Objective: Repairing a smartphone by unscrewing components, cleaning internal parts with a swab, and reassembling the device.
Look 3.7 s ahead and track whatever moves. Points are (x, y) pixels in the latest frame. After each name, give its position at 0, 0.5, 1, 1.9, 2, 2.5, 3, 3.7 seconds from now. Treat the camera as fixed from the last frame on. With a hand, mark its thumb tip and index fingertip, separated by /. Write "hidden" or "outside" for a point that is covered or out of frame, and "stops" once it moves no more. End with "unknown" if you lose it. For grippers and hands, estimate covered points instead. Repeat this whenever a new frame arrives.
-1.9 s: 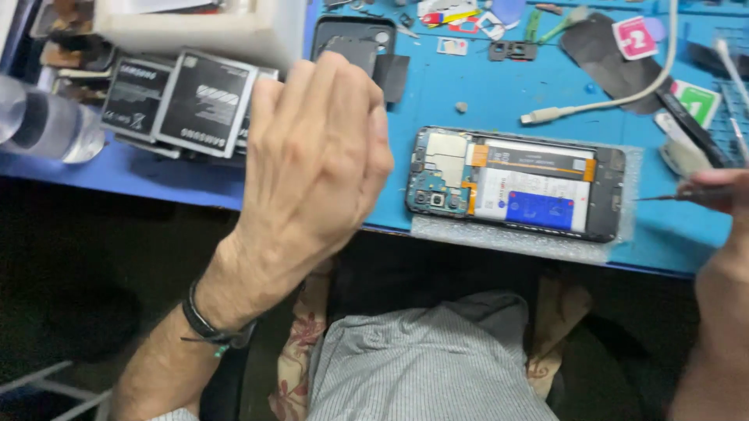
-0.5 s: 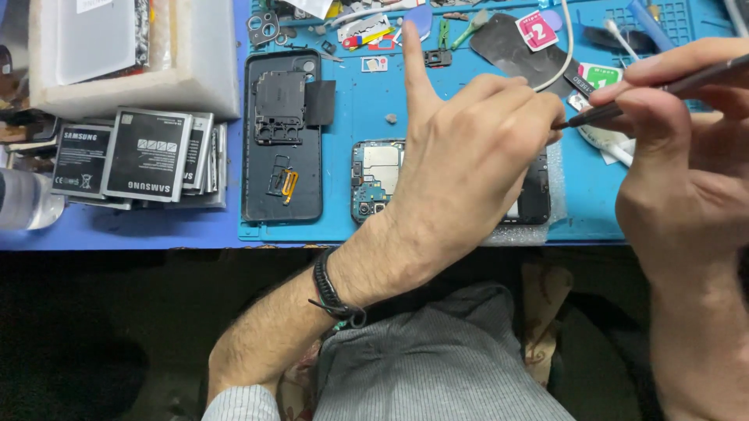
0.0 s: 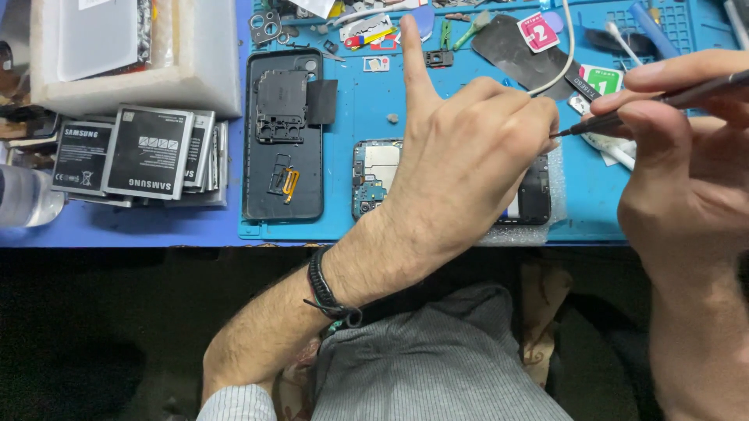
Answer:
precision screwdriver: (655, 102) (657, 102) (645, 87) (626, 98) (612, 89) (623, 99) (607, 86) (612, 91)
left hand: (542, 128)/(529, 138) (554, 123)/(531, 131) (563, 177)/(539, 124) (562, 200)/(532, 131) (563, 203)/(526, 128) (555, 220)/(522, 151) (553, 218)/(517, 149) (554, 220)/(511, 154)
right hand: (648, 79)/(643, 80) (634, 81)/(646, 86) (604, 80)/(660, 63) (578, 101)/(686, 40) (591, 98)/(679, 22) (586, 96)/(675, 24) (568, 99)/(647, 13) (567, 91)/(620, 55)

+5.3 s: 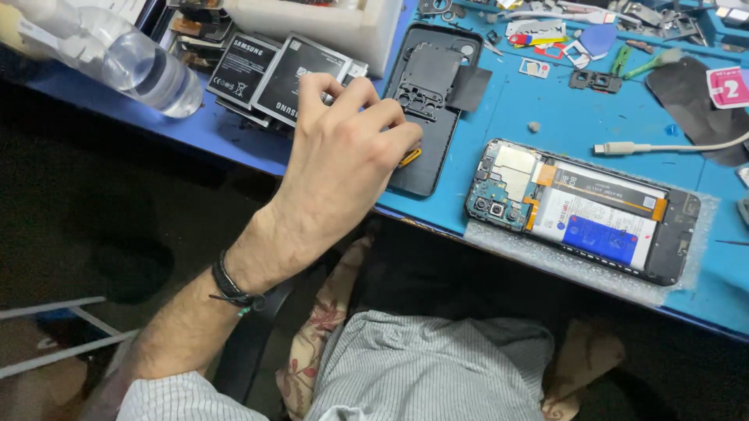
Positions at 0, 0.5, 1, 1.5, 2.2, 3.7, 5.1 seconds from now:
left hand: (391, 127)/(400, 143) (401, 112)/(400, 146) (499, 128)/(472, 141) (723, 230)/(711, 230) (715, 235)/(695, 233) (638, 272)/(666, 214) (619, 272)/(647, 213)

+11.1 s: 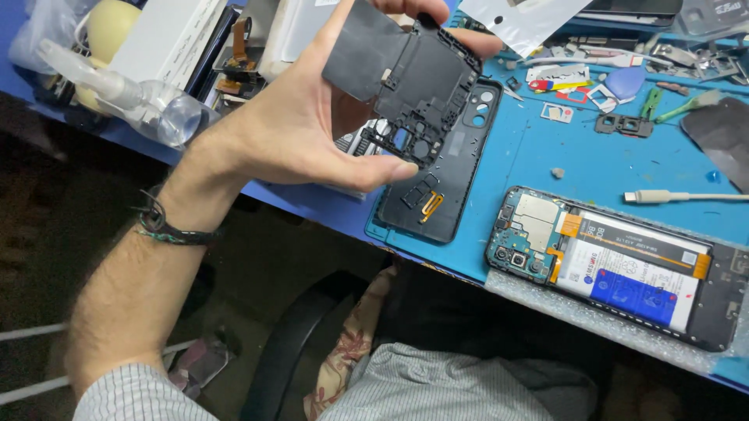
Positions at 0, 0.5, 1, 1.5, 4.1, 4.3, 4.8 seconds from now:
opened smartphone with exposed battery: (617, 268) (617, 268) (617, 268) (592, 241) outside stops
black plastic motherboard cover: (412, 84) (429, 109) (393, 151) (406, 146) (563, 265) (600, 280) (603, 286)
left hand: (414, 171)/(424, 27) (436, 186)/(450, 50) (427, 203)/(399, 102) (443, 189)/(398, 103) (569, 341)/(589, 213) (598, 353)/(613, 223) (489, 325)/(458, 266)

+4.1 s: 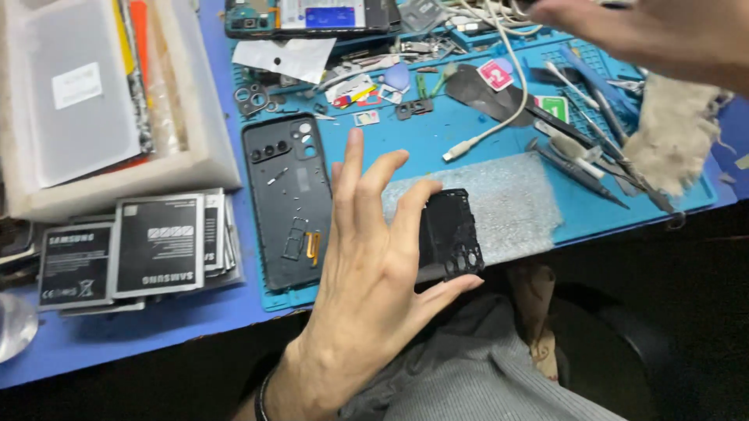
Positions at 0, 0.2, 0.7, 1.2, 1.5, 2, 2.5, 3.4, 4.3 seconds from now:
black plastic motherboard cover: (444, 235) (471, 230) (475, 233) (475, 233) (475, 233) (475, 233) (475, 233) (475, 233) (472, 222)
small white cleaning brush: (575, 153) (575, 153) (562, 129) (263, 376) outside outside outside outside (572, 167)
clear spray bottle: (13, 324) (13, 324) (13, 324) (13, 324) (13, 324) outside outside (21, 342) (21, 342)
left hand: (481, 288)/(438, 189) (501, 282)/(455, 186) (427, 325)/(376, 296) (319, 365)/(324, 326) outside outside outside outside (499, 278)/(452, 176)
right hand: (561, 23)/(642, 11) (624, 92)/(627, 51) (565, 136)/(551, 118) (267, 408)/(244, 396) outside outside outside outside (580, 180)/(561, 203)

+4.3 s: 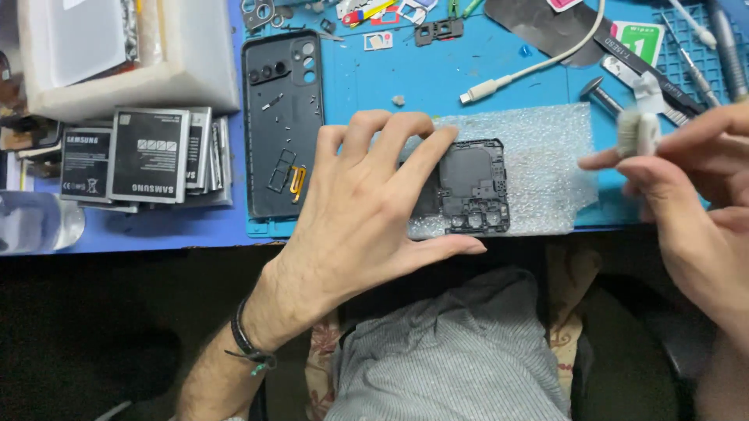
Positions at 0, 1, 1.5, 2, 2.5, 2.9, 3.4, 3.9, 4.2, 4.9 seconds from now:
small white cleaning brush: (639, 134) (477, 155) (483, 151) (470, 157) (620, 127) (530, 159) (642, 130) (545, 169) (534, 165) (519, 170)
left hand: (486, 256)/(449, 126) (477, 259)/(433, 146) (473, 258)/(432, 149) (474, 255)/(440, 148) (475, 261)/(437, 146) (476, 257)/(436, 143) (501, 270)/(464, 114) (485, 255)/(481, 135) (484, 262)/(484, 137) (489, 262)/(483, 140)
right hand: (644, 154)/(612, 180) (508, 149)/(499, 139) (500, 148)/(493, 136) (504, 146)/(495, 143) (615, 125)/(608, 94) (559, 164)/(548, 149) (652, 144)/(647, 127) (575, 142)/(565, 138) (541, 161)/(531, 165) (534, 169)/(522, 168)

